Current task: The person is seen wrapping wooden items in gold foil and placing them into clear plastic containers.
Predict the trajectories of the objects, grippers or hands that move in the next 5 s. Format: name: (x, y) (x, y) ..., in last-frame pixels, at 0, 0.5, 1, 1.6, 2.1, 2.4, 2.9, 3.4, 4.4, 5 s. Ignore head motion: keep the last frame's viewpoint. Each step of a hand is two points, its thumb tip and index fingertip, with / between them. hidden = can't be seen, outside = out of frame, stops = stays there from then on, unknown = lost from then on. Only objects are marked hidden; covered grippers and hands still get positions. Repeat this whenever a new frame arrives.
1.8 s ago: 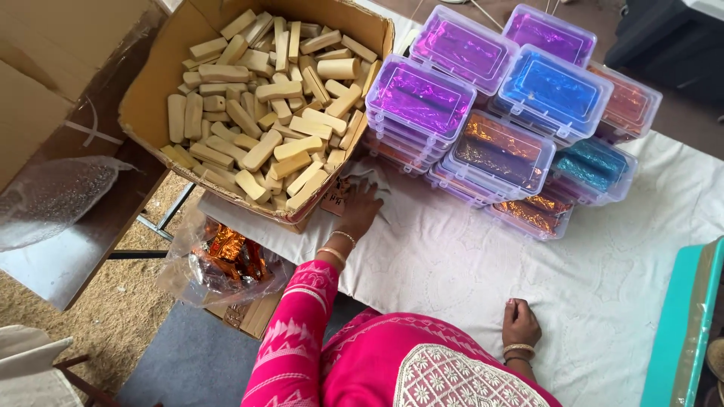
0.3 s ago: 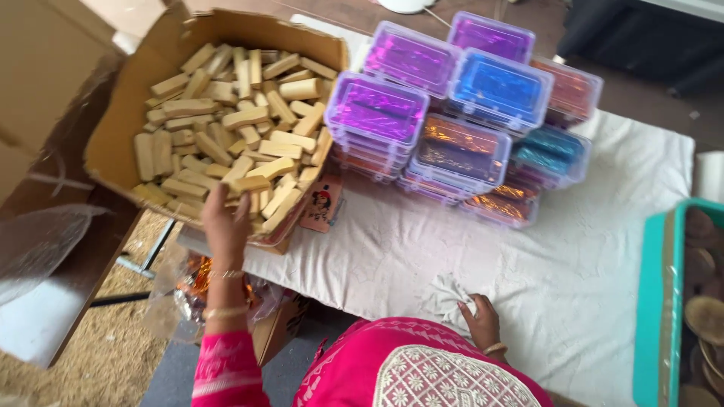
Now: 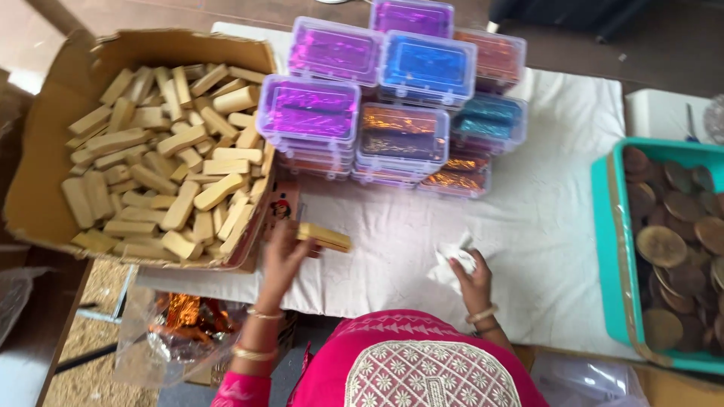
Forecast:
white wiping cloth: (450, 261) (418, 275) (437, 268) (456, 288) (459, 286) (460, 287) (460, 287) (462, 273) (455, 275) (454, 290)
grooved wooden block: (325, 237) (408, 262) (414, 259) (358, 208) (346, 209) stops
pale wooden block: hidden hidden hidden hidden hidden hidden (181, 193) (299, 245) (356, 234) (331, 217)
left hand: (311, 240)/(304, 226) (403, 267)/(403, 252) (401, 255)/(399, 253) (354, 212)/(349, 208) (279, 214)/(278, 207) (191, 203)/(172, 194) (184, 206)/(167, 201) (287, 263)/(284, 241) (351, 245)/(343, 230) (324, 229)/(313, 219)
right hand: (451, 260)/(457, 253) (399, 282)/(400, 266) (432, 261)/(440, 254) (451, 276)/(460, 267) (455, 275)/(463, 268) (456, 275)/(465, 267) (457, 276)/(465, 268) (458, 261)/(464, 255) (453, 262)/(448, 265) (445, 282)/(450, 277)

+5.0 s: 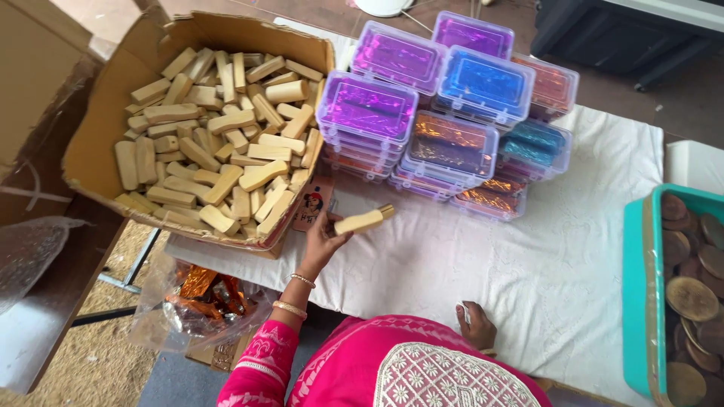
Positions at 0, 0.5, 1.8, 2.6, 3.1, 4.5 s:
white wiping cloth: (466, 315) (465, 312) (466, 302) (426, 315) (424, 289) (450, 304)
pale wooden block: (359, 222) (230, 169) hidden hidden hidden hidden
pale wooden block: hidden hidden (313, 226) (424, 301) (411, 291) (417, 241)
left hand: (351, 233)/(341, 221) (250, 200)/(237, 186) (303, 233)/(305, 218) (418, 301)/(421, 286) (407, 279)/(403, 279) (386, 231)/(384, 220)
right hand: (459, 306)/(463, 302) (459, 304)/(464, 301) (472, 289)/(470, 286) (435, 285)/(421, 306) (415, 295)/(422, 280) (455, 326)/(458, 313)

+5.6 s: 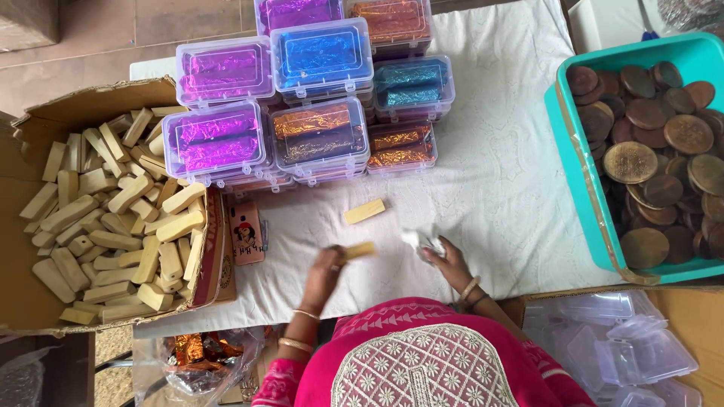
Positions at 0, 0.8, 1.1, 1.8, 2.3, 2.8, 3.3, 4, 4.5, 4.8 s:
white wiping cloth: (422, 241) (444, 258) (449, 252) (449, 249) (446, 248) (435, 250) (346, 249) (253, 196) stops
grooved wooden block: (356, 251) (369, 210) (370, 207) (386, 199) (386, 191) stops
pale wooden block: (364, 211) (364, 211) (369, 213) (387, 204) (387, 196) stops
left hand: (345, 262)/(341, 254) (362, 223)/(352, 213) (364, 216)/(356, 206) (378, 211)/(377, 195) (375, 222)/(365, 192) (338, 280)/(330, 263) (338, 261)/(336, 248) (293, 302)/(290, 292) (204, 349)/(191, 336) (138, 364)/(132, 364)
right hand: (425, 250)/(429, 238) (451, 255)/(450, 261) (457, 248)/(455, 254) (457, 247)/(456, 255) (455, 247)/(453, 255) (439, 243)/(437, 254) (390, 250)/(378, 253) (405, 251)/(409, 245) (408, 247)/(412, 246) (409, 245)/(413, 243)

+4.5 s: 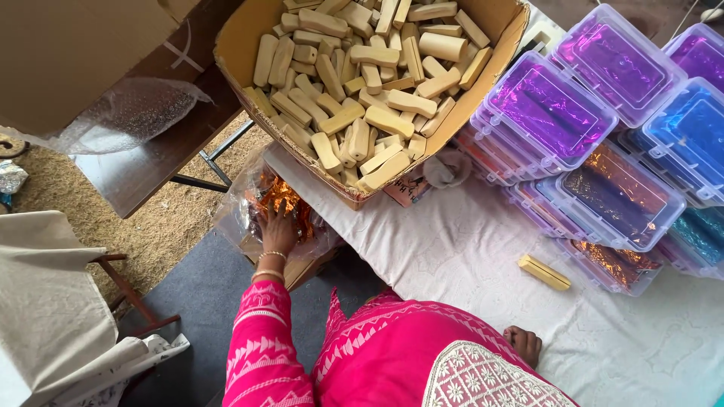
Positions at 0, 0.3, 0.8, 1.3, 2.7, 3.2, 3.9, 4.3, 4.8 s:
grooved wooden block: (544, 272) (544, 272) (544, 272) (544, 272) (544, 272) (544, 272) (544, 272) (537, 281) (552, 312)
pale wooden block: (542, 277) (542, 277) (542, 277) (542, 277) (542, 277) (542, 277) (542, 277) (535, 286) (550, 317)
orange-gold foil sheet with silver back: hidden hidden (350, 239) (529, 352) (542, 341) (543, 331) (547, 333) (545, 326) (539, 328)
left hand: (290, 226)/(291, 208) (260, 196)/(257, 192) (337, 245)/(345, 237) (581, 382)/(589, 377) (506, 349)/(535, 320) (507, 330)/(523, 340) (515, 374)/(525, 362) (522, 290)/(542, 268) (540, 318)/(557, 302)
right hand: (504, 329)/(508, 331) (508, 330)/(513, 331) (512, 332)/(516, 332) (551, 376)/(547, 358) (559, 357)/(583, 344) (548, 346)/(561, 329) (530, 339)/(548, 321) (520, 339)/(552, 319) (514, 341)/(549, 321)

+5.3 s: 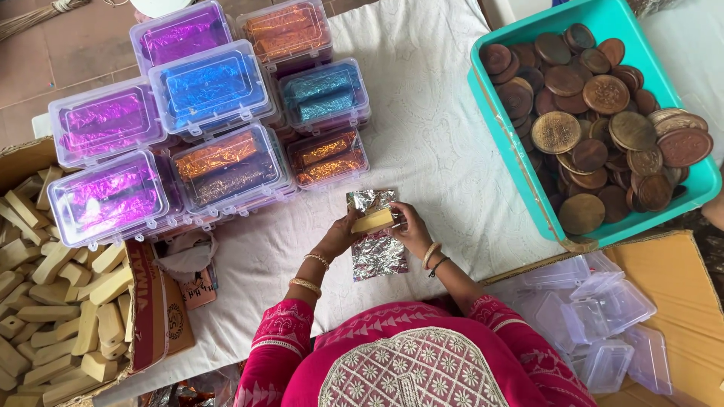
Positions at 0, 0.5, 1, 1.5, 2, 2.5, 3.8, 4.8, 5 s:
orange-gold foil sheet with silver back: (377, 237) (377, 237) (376, 236) (380, 243) (380, 245) (381, 247) stops
left hand: (366, 233)/(362, 211) (367, 228)/(364, 214) (368, 233)/(365, 214) (367, 235)/(364, 213) (369, 235)/(355, 219) (359, 238)/(362, 234) (373, 239)/(368, 215) (366, 245)/(375, 231) (366, 246)/(373, 232)
right hand: (385, 230)/(390, 203) (387, 223)/(388, 210) (387, 208)/(389, 198) (380, 208)/(379, 203) (384, 237)/(375, 227) (385, 232)/(380, 232) (388, 237)/(384, 219) (392, 243)/(383, 224) (393, 243)/(383, 224)

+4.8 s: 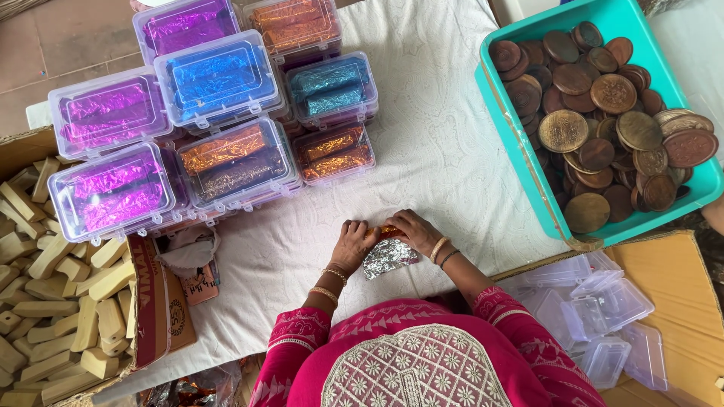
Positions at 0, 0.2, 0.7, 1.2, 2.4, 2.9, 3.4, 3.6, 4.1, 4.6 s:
orange-gold foil sheet with silver back: (388, 249) (387, 248) (389, 247) (386, 245) (380, 238) (383, 234) (384, 231) (383, 231) (382, 233) (389, 229)
left hand: (369, 241)/(378, 228) (369, 242)/(377, 228) (372, 249)/(379, 232) (376, 252)/(380, 232) (384, 265)/(379, 233) (373, 232)/(372, 228) (370, 227)/(369, 224) (368, 228)/(367, 222) (364, 231)/(371, 229) (377, 245)/(385, 226)
right hand: (395, 240)/(386, 220) (396, 239)/(387, 220) (396, 238)/(391, 222) (399, 278)/(397, 254) (394, 233)/(396, 228) (392, 230)/(393, 226) (394, 225)/(385, 216) (393, 226)/(387, 220) (393, 227)/(392, 223) (395, 224)/(395, 220)

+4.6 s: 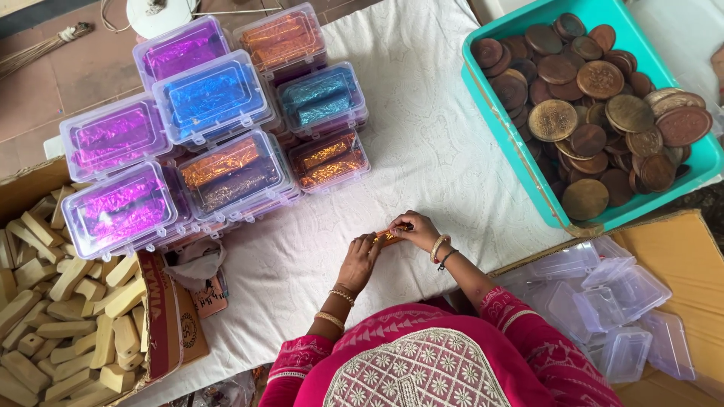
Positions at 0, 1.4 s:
orange-gold foil sheet with silver back: (386, 236) (367, 201)
left hand: (375, 253)/(381, 234) (353, 206)/(345, 199)
right hand: (391, 231)/(391, 228) (380, 197)/(384, 187)

